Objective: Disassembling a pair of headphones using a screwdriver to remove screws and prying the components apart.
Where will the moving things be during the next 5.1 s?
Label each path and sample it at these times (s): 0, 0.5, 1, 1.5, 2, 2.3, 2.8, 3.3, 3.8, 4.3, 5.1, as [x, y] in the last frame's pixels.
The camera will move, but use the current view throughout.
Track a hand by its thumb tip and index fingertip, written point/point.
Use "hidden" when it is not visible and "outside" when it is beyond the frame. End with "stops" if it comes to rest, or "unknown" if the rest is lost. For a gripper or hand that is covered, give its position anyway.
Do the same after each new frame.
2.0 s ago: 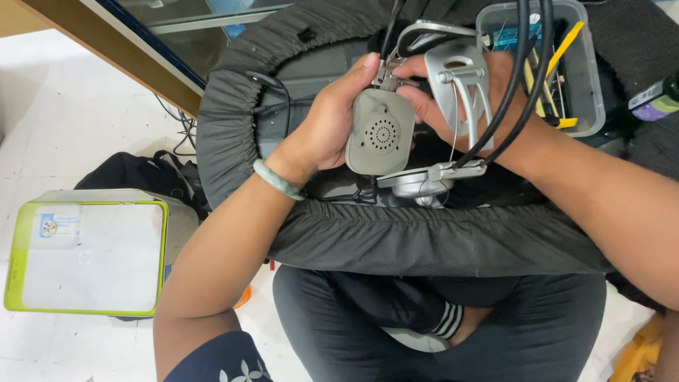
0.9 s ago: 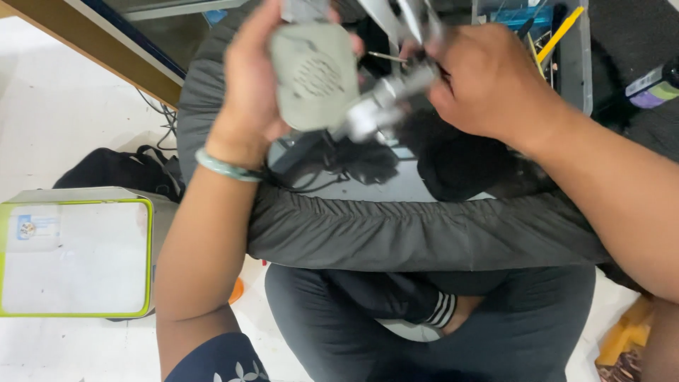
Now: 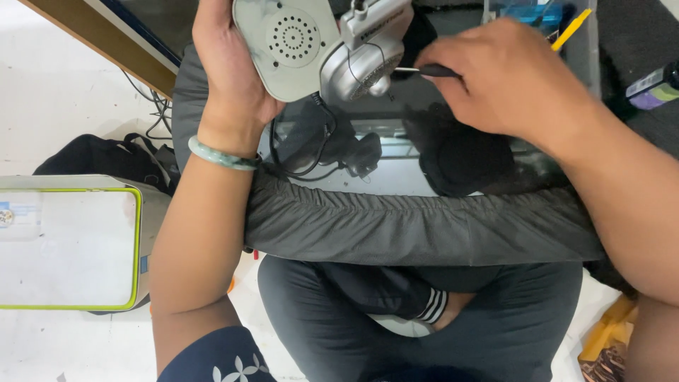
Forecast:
silver headphones with black headband: [334, 45] [362, 25] [419, 61] [414, 75] outside [392, 5] [418, 53] [413, 96] [393, 155] [406, 173] [412, 180]
black screwdriver with pink cap: [435, 71] [510, 2] outside outside outside hidden hidden hidden hidden [542, 23] [533, 141]
left hand: outside outside [302, 4]/outside [313, 11]/outside outside [289, 18]/outside [393, 176]/[400, 104] [374, 58]/[385, 46] [426, 118]/[412, 37] [404, 99]/[433, 66] [384, 176]/[392, 51]
right hand: [431, 80]/[420, 64] [491, 9]/[495, 14] [485, 22]/[492, 19] [519, 1]/outside outside [491, 7]/outside [486, 10]/[472, 49] [474, 43]/[428, 52] [454, 57]/[415, 89] [547, 20]/[508, 16] [543, 148]/[506, 118]

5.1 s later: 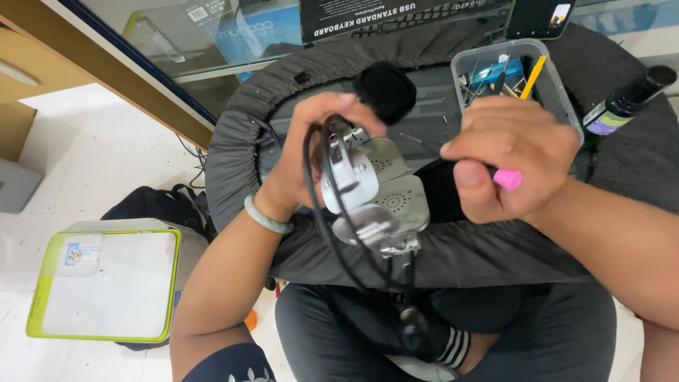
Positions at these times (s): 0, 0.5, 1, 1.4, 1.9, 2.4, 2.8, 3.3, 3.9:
silver headphones with black headband: [371, 196] [345, 188] [341, 204] [336, 203] [336, 201] [339, 203] [360, 168] [406, 152] [406, 154]
black screwdriver with pink cap: [467, 161] [404, 169] [384, 192] [380, 194] [375, 189] [400, 252] [440, 140] [455, 102] [447, 106]
left hand: [351, 194]/[346, 104] [304, 104]/[329, 94] [313, 139]/[329, 112] [301, 141]/[324, 119] [307, 139]/[326, 120] [320, 189]/[329, 124] [303, 98]/[326, 83] [358, 101]/[357, 89] [364, 104]/[361, 88]
right hand: [468, 165]/[449, 146] [423, 203]/[399, 170] [399, 221]/[397, 207] [386, 227]/[394, 220] [381, 224]/[385, 211] [377, 204]/[396, 197] [399, 140]/[403, 133] [432, 100]/[435, 99] [428, 104]/[425, 105]

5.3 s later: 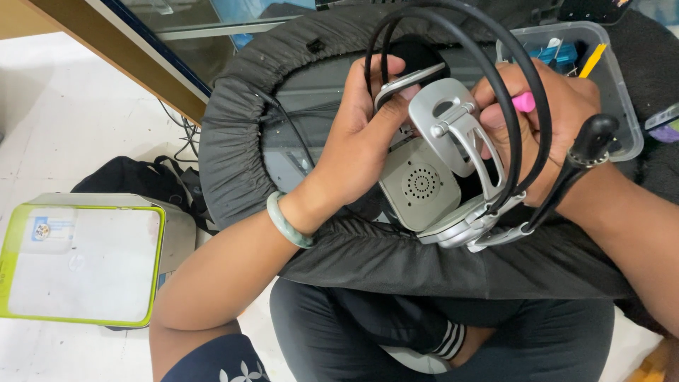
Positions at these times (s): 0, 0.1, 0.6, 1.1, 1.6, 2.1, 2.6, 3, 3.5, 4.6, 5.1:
silver headphones with black headband: [450, 154] [450, 154] [445, 153] [445, 153] [447, 152] [447, 153] [443, 156] [439, 160] [428, 168] [441, 172] [433, 175]
black screwdriver with pink cap: [513, 105] [513, 105] [489, 117] [486, 111] [490, 95] [483, 101] [475, 115] [475, 128] hidden hidden hidden
left hand: [409, 91]/[404, 71] [409, 91]/[404, 71] [407, 91]/[402, 71] [405, 91]/[401, 70] [404, 93]/[399, 72] [408, 93]/[399, 78] [403, 93]/[395, 80] [407, 90]/[404, 86] [412, 91]/[413, 89] [419, 106]/[406, 92] [409, 94]/[400, 87]
right hand: [480, 101]/[476, 117] [481, 101]/[479, 117] [497, 119]/[467, 117] [507, 98]/[468, 117] [468, 96]/[477, 96] [473, 98]/[473, 104] [467, 107]/[465, 122] [465, 141]/[460, 124] [478, 165]/[463, 143] [447, 137]/[485, 148] [439, 142]/[485, 150]

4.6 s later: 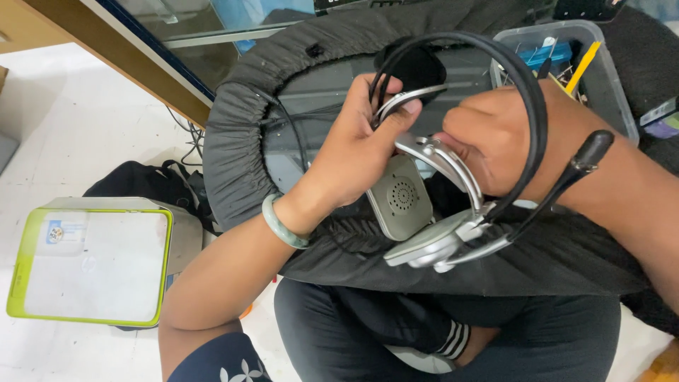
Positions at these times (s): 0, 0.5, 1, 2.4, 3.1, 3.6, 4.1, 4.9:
silver headphones with black headband: [435, 170] [426, 173] [404, 181] [416, 176] [420, 177] [416, 178] [416, 183] [411, 190]
black screwdriver with pink cap: hidden hidden hidden [465, 141] [468, 161] [477, 174] [479, 174] [483, 169]
left hand: [412, 106]/[400, 93] [401, 95]/[393, 88] [402, 107]/[398, 104] [378, 104]/[403, 109] [375, 109]/[382, 123] [374, 112]/[380, 124] [376, 116]/[375, 125] [362, 160]/[378, 124]
right hand: [440, 135]/[478, 146] [433, 141]/[478, 148] [440, 138]/[453, 159] [448, 144]/[446, 147] [439, 150]/[454, 172] [435, 156]/[448, 182] [446, 159]/[469, 187] [456, 161]/[448, 182]

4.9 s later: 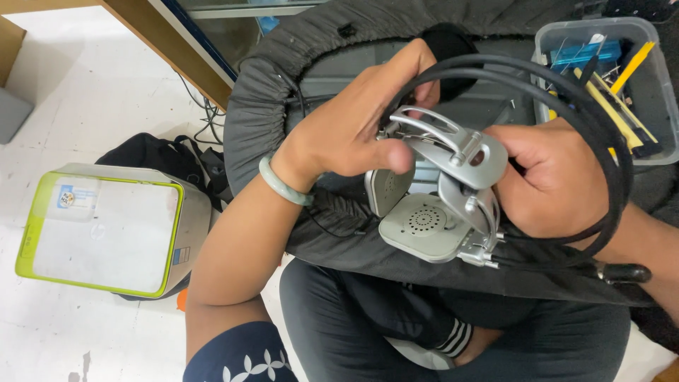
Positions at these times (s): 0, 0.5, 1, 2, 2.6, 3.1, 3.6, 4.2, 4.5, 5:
silver headphones with black headband: [451, 175] [457, 170] [460, 167] [459, 167] [457, 166] [457, 168] [459, 164] [469, 165] [467, 164] [474, 164]
black screwdriver with pink cap: [516, 164] hidden hidden hidden hidden hidden [528, 155] [514, 161] [515, 152] [512, 150]
left hand: [408, 137]/[417, 105] [379, 101]/[410, 114] [378, 89]/[408, 115] [375, 86]/[406, 115] [381, 83]/[405, 117] [381, 85]/[406, 114] [388, 89]/[406, 116] [395, 84]/[401, 112] [401, 79]/[402, 111] [411, 77]/[406, 114]
right hand: [488, 154]/[477, 176] [494, 152]/[482, 185] [480, 145]/[479, 191] [479, 147]/[478, 192] [476, 151]/[477, 196] [482, 155]/[484, 194] [492, 156]/[492, 178] [480, 144]/[493, 175] [495, 156]/[481, 157] [478, 141]/[513, 165]

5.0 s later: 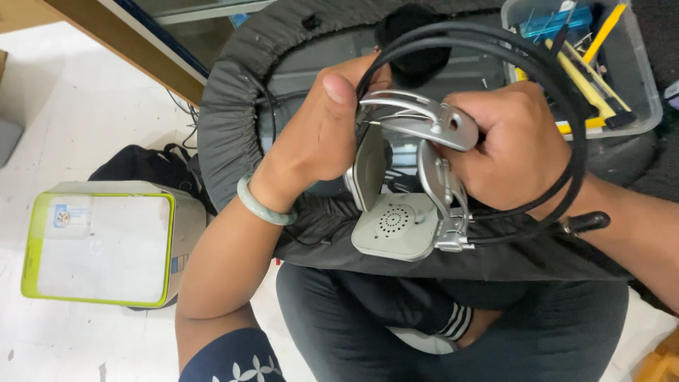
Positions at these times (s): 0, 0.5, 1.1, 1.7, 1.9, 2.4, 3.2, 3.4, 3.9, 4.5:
silver headphones with black headband: [426, 159] [446, 151] [440, 152] [431, 156] [438, 155] [450, 158] [450, 159] [447, 154] [446, 157] [440, 161]
black screwdriver with pink cap: [480, 136] [497, 106] [501, 103] [476, 76] [470, 78] [466, 65] [464, 71] [451, 73] [457, 65] [440, 85]
left hand: [336, 80]/[361, 111] [349, 84]/[366, 114] [329, 64]/[374, 103] [317, 42]/[384, 98] [328, 44]/[387, 103] [348, 50]/[413, 112] [351, 52]/[418, 118] [351, 51]/[420, 108] [350, 53]/[413, 115] [349, 54]/[431, 101]
right hand: [445, 130]/[481, 152] [437, 110]/[473, 121] [437, 102]/[449, 102] [443, 91]/[440, 68] [437, 91]/[442, 74] [436, 90]/[482, 18] [435, 83]/[478, 65] [445, 79]/[471, 37] [434, 81]/[493, 47] [420, 92]/[427, 68]

